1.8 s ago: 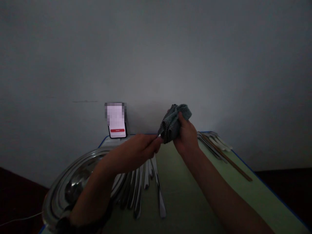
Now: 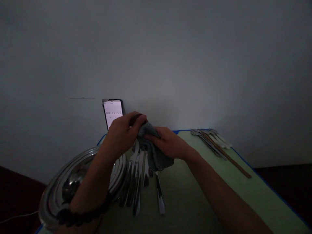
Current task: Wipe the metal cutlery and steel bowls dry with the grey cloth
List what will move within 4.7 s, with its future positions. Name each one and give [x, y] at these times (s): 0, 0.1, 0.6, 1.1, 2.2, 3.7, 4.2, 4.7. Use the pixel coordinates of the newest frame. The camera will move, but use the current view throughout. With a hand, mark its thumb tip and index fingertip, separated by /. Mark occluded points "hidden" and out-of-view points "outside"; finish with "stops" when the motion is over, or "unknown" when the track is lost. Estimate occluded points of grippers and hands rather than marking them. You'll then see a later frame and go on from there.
grey cloth: [155, 150] [154, 150] [168, 176] [171, 177] [171, 177] [175, 163] [173, 154] [187, 146]
metal spoon: [151, 133] [151, 133] [145, 134] [184, 141] [201, 146] stops
metal spoon: [146, 166] [146, 166] [146, 166] [146, 166] [146, 166] hidden [156, 150] [164, 153]
left hand: [146, 117]/[146, 123] [144, 116]/[145, 123] [137, 109]/[138, 115] [179, 138]/[176, 130] [149, 149]/[149, 148] unknown
right hand: [146, 135]/[147, 141] [144, 136]/[146, 143] [163, 165]/[161, 161] [190, 151]/[183, 144] [193, 155]/[188, 147] [179, 177]/[177, 158] [186, 163]/[180, 156] [203, 148]/[193, 141]

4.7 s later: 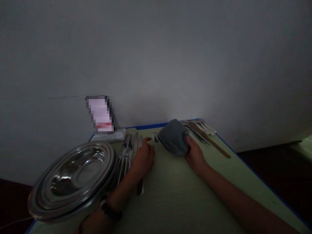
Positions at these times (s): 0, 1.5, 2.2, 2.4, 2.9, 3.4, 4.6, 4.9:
grey cloth: [174, 136] [167, 137] [160, 140] [163, 138] [163, 139] [164, 137] [165, 139] [162, 138]
metal spoon: [152, 145] [156, 146] [156, 152] [157, 153] [157, 150] [159, 153] [159, 150] [158, 148]
left hand: [152, 147]/[152, 141] [157, 148]/[157, 152] [158, 150]/[158, 153] [161, 154]/[162, 154] [158, 152]/[156, 150] [162, 153]/[162, 158] [161, 152]/[160, 163] [157, 150]/[159, 161]
right hand: [186, 137]/[179, 131] [168, 133]/[165, 132] [159, 140]/[158, 138] [165, 134]/[160, 136] [163, 135]/[161, 134] [167, 130]/[164, 132] [169, 132]/[165, 132] [164, 135]/[162, 133]

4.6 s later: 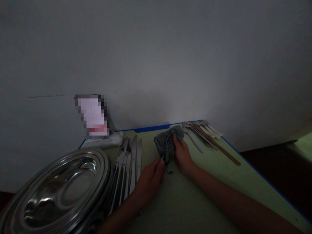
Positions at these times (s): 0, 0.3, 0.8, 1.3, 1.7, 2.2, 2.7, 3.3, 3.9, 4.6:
left hand: [165, 161]/[164, 174] [161, 159]/[163, 171] [163, 160]/[165, 171] [164, 161]/[165, 172] [165, 162]/[165, 174] [164, 162]/[165, 173] [164, 163]/[166, 174] [164, 162]/[165, 174] [162, 159]/[164, 170] [166, 162]/[169, 169]
right hand: [173, 136]/[168, 136] [167, 140]/[165, 138] [176, 132]/[170, 133] [171, 141]/[169, 139] [169, 138]/[166, 139] [168, 140]/[168, 137] [172, 136]/[167, 140] [170, 137]/[169, 139] [168, 146]/[165, 139] [170, 137]/[165, 136]

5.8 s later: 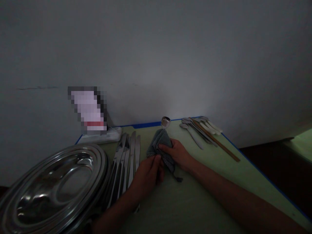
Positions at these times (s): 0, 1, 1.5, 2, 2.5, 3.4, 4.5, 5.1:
grey cloth: [161, 148] [164, 144] [167, 144] [166, 144] [170, 143] [169, 146] [173, 148] [168, 147]
metal spoon: [161, 138] [162, 157] [163, 160] [164, 160] [160, 156] [165, 155] [168, 154] [165, 158]
left hand: [161, 155]/[163, 169] [165, 160]/[162, 176] [165, 161]/[164, 179] [167, 165]/[164, 180] [156, 153]/[159, 172] [165, 161]/[164, 171] [168, 165]/[167, 175] [168, 164]/[166, 175]
right hand: [158, 146]/[158, 146] [165, 137]/[166, 134] [170, 132]/[166, 136] [167, 134]/[166, 134] [180, 126]/[169, 129] [169, 131]/[167, 136] [179, 126]/[167, 137] [165, 137]/[165, 137]

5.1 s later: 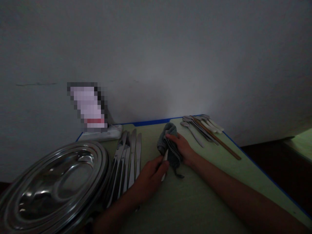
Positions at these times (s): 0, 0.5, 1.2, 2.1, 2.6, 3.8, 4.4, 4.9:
metal spoon: [166, 155] [169, 158] [170, 161] [165, 154] [165, 150] [156, 144] [167, 152] [166, 156]
left hand: [169, 162]/[167, 172] [170, 166]/[168, 176] [173, 171]/[171, 179] [168, 159]/[167, 170] [166, 156]/[167, 168] [159, 153]/[163, 157] [166, 158]/[171, 167] [169, 160]/[171, 172]
right hand: [166, 135]/[166, 135] [171, 129]/[168, 133] [169, 133]/[168, 135] [167, 131]/[165, 134] [170, 128]/[167, 133] [182, 124]/[172, 129] [174, 130]/[169, 133] [170, 131]/[169, 138]

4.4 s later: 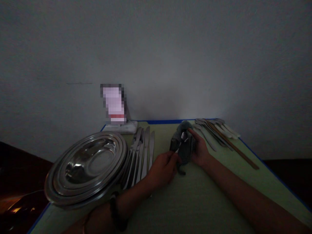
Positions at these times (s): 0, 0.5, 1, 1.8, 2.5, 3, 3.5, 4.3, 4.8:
grey cloth: [182, 142] [185, 144] [179, 139] [177, 138] [178, 140] [178, 139] [176, 139] [174, 141] [177, 137]
metal spoon: [178, 148] [177, 152] [174, 145] [174, 154] hidden hidden [172, 150] [172, 137] [178, 141]
left hand: [178, 153]/[181, 163] [180, 156]/[181, 167] [175, 151]/[178, 159] [177, 157]/[177, 162] [176, 155]/[178, 164] [181, 158]/[179, 168] [177, 153]/[177, 161] [173, 148]/[173, 162] [179, 154]/[178, 166]
right hand: [187, 129]/[182, 132] [183, 129]/[181, 136] [189, 130]/[183, 130] [181, 132]/[178, 133] [181, 132]/[177, 138] [182, 129]/[178, 133] [180, 131]/[177, 131] [176, 136]/[175, 134] [188, 127]/[179, 129]

